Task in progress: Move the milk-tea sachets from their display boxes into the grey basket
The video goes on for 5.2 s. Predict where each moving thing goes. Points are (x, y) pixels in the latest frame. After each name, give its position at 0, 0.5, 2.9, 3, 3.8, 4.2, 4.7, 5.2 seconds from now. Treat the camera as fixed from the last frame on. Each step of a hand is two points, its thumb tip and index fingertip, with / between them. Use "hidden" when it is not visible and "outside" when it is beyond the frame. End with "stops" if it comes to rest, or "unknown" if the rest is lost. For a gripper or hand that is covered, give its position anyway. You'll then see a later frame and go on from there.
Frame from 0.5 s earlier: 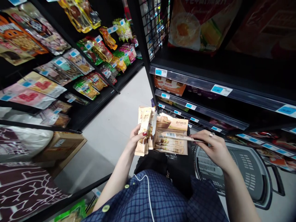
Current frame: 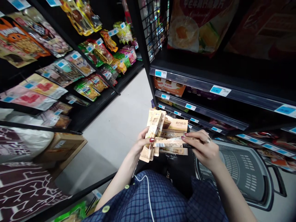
bunch of beige milk-tea sachets: (153, 134) (154, 135) hidden (157, 142) (133, 134) (137, 134) (149, 138) (162, 141)
beige milk-tea sachet: (172, 144) (178, 158) (159, 139) (159, 139) hidden hidden hidden hidden
beige milk-tea sachet: hidden hidden hidden hidden (174, 135) (201, 146) (195, 138) (173, 144)
right hand: (191, 143)/(182, 138) (196, 146)/(195, 142) (163, 140)/(166, 131) (170, 135)/(170, 127) (182, 140)/(178, 135) (203, 150)/(201, 145) (198, 124)/(200, 128) (173, 128)/(173, 130)

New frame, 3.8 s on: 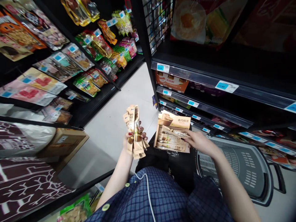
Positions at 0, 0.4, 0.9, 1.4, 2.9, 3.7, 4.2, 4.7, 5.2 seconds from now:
bunch of beige milk-tea sachets: (135, 132) (138, 132) (150, 136) (164, 139) (140, 132) (151, 137) (157, 139) (135, 132) (136, 132)
beige milk-tea sachet: (176, 133) (205, 146) (199, 137) (176, 142) hidden hidden hidden hidden hidden
beige milk-tea sachet: hidden hidden hidden hidden (193, 135) (186, 138) (171, 138) (148, 127) (149, 128)
left hand: (133, 134)/(139, 123) (137, 135)/(143, 124) (151, 141)/(157, 135) (163, 148)/(172, 131) (140, 138)/(147, 131) (151, 145)/(160, 128) (156, 148)/(167, 132) (133, 138)/(140, 131) (134, 138)/(141, 132)
right hand: (184, 138)/(180, 133) (208, 150)/(206, 144) (203, 122)/(205, 127) (175, 126)/(176, 128) (188, 132)/(188, 130) (188, 127)/(182, 125) (170, 128)/(171, 132) (177, 149)/(175, 146) (182, 137)/(178, 137)

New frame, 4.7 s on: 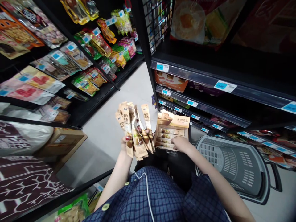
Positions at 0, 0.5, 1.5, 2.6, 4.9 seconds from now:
bunch of beige milk-tea sachets: (135, 131) (135, 131) (138, 131) (157, 140) (160, 140)
beige milk-tea sachet: hidden (176, 140) (193, 138) (176, 143) hidden
left hand: (132, 136)/(139, 130) (133, 137)/(141, 131) (135, 136)/(142, 131) (155, 148)/(167, 134) (158, 144)/(168, 134)
right hand: (176, 148)/(174, 146) (182, 136)/(178, 136) (199, 126)/(187, 124) (175, 130)/(176, 130) (175, 120)/(175, 120)

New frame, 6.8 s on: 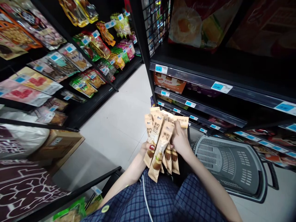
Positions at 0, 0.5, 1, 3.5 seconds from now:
bunch of beige milk-tea sachets: (160, 143) (160, 151) (159, 151) (144, 139)
beige milk-tea sachet: (161, 150) (161, 156) (162, 157) hidden
left hand: (156, 148)/(172, 134) (158, 154)/(171, 141) unknown
right hand: (172, 124)/(171, 127) (167, 139)/(172, 142) (170, 134)/(170, 135) (194, 123)/(190, 121)

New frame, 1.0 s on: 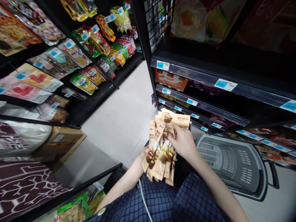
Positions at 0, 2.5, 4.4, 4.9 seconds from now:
bunch of beige milk-tea sachets: (160, 150) (144, 137) (132, 139) (132, 138)
beige milk-tea sachet: hidden (195, 139) (149, 138) (150, 139)
beige milk-tea sachet: hidden hidden (170, 130) (197, 143)
right hand: (170, 133)/(171, 133) (195, 122)/(192, 120) (178, 133)/(178, 134) (195, 115)/(191, 119)

